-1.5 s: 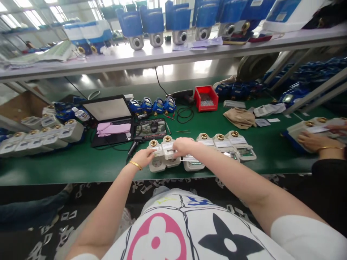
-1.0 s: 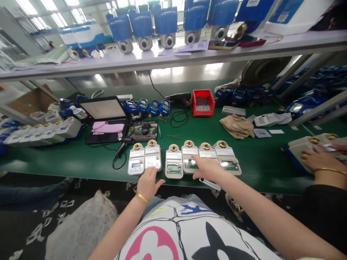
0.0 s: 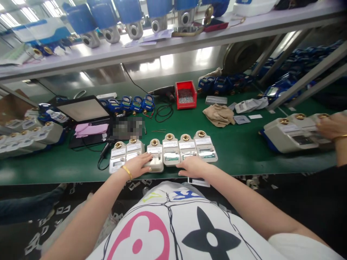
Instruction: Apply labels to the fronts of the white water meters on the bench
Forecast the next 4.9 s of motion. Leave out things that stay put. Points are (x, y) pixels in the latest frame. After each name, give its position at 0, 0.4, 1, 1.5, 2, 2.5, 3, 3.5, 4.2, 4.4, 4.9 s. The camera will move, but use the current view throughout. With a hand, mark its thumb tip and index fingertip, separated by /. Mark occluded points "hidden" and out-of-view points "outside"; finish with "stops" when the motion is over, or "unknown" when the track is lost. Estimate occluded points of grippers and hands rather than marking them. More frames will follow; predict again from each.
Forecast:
white label with window: (198, 183) (212, 177) (230, 169) (232, 153) (227, 184) (201, 162) (208, 152) (205, 148) (206, 151) (203, 151) (189, 156)
left hand: (149, 168)/(153, 158) (181, 168)/(180, 152) (185, 153)/(186, 146) (184, 152)/(186, 145) (182, 173)/(189, 158) (195, 167)/(194, 170) (205, 151)/(199, 159) (214, 148)/(205, 154) (214, 149)/(206, 155) (207, 151)/(200, 156) (138, 191)/(139, 190)
right hand: (182, 170)/(179, 163) (198, 166)/(195, 149) (214, 164)/(210, 141) (214, 142)/(210, 138) (214, 165)/(210, 158) (208, 147)/(204, 151) (209, 148)/(204, 147) (208, 150)/(207, 151) (211, 153)/(203, 153) (204, 155)/(204, 155) (198, 154)/(203, 158)

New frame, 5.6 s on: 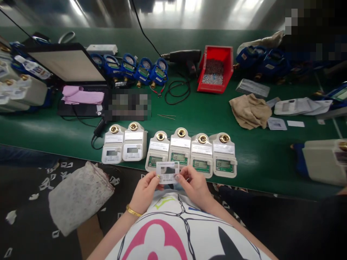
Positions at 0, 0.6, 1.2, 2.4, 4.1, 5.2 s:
white label with window: (168, 172) (157, 164) (156, 163) stops
small stack of white labels: (277, 124) (277, 124) (277, 124) (277, 124) (277, 124) (273, 117)
left hand: (161, 177)/(164, 178) (149, 167)/(143, 160) (147, 166)/(142, 162) (148, 165)/(143, 161) (158, 167)/(158, 174) unknown
right hand: (178, 176)/(180, 180) (166, 167)/(167, 175) (165, 169)/(165, 175) (165, 167)/(165, 173) (238, 160)/(235, 163) (266, 121)/(281, 119)

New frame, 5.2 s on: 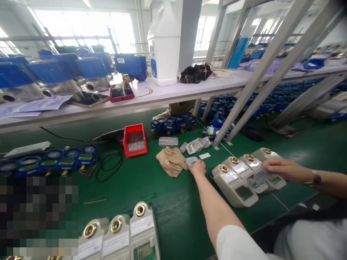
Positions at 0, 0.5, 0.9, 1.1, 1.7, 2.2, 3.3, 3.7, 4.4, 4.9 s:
white label with window: hidden hidden hidden hidden (159, 243) outside outside outside outside outside
small stack of white labels: (191, 162) (192, 159) (152, 210) outside outside outside hidden hidden hidden hidden
right hand: (189, 167)/(197, 161) (191, 163)/(197, 160) (164, 220)/(160, 194) outside/(136, 240) (164, 248)/(162, 246) outside/(173, 259) outside outside outside outside

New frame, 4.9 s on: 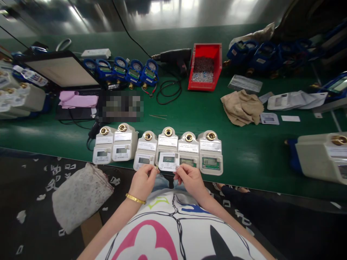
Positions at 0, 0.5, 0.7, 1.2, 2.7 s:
right hand: (176, 168)/(177, 177) (173, 165)/(172, 172) stops

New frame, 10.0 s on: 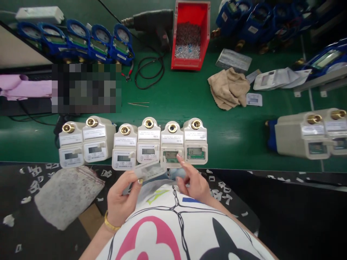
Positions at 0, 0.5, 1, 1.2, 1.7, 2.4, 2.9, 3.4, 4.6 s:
white label with window: (150, 170) (142, 164) (143, 160) (145, 160) (138, 160) (135, 164) (132, 164) (137, 163) (172, 158)
left hand: (138, 182)/(142, 179) (134, 178)/(135, 176) (135, 174)/(136, 172) (138, 174)/(140, 171) (130, 176)/(130, 174) (128, 180)/(128, 180) (125, 182)/(126, 180) (130, 180)/(131, 179) (163, 164)/(162, 169)
right hand: (178, 179)/(176, 165) (166, 175)/(166, 162) (191, 167)/(187, 158) (190, 171)/(183, 152) (177, 179)/(179, 181) (159, 170)/(154, 156) (158, 183)/(151, 178) (161, 181)/(153, 174) (182, 162)/(182, 174)

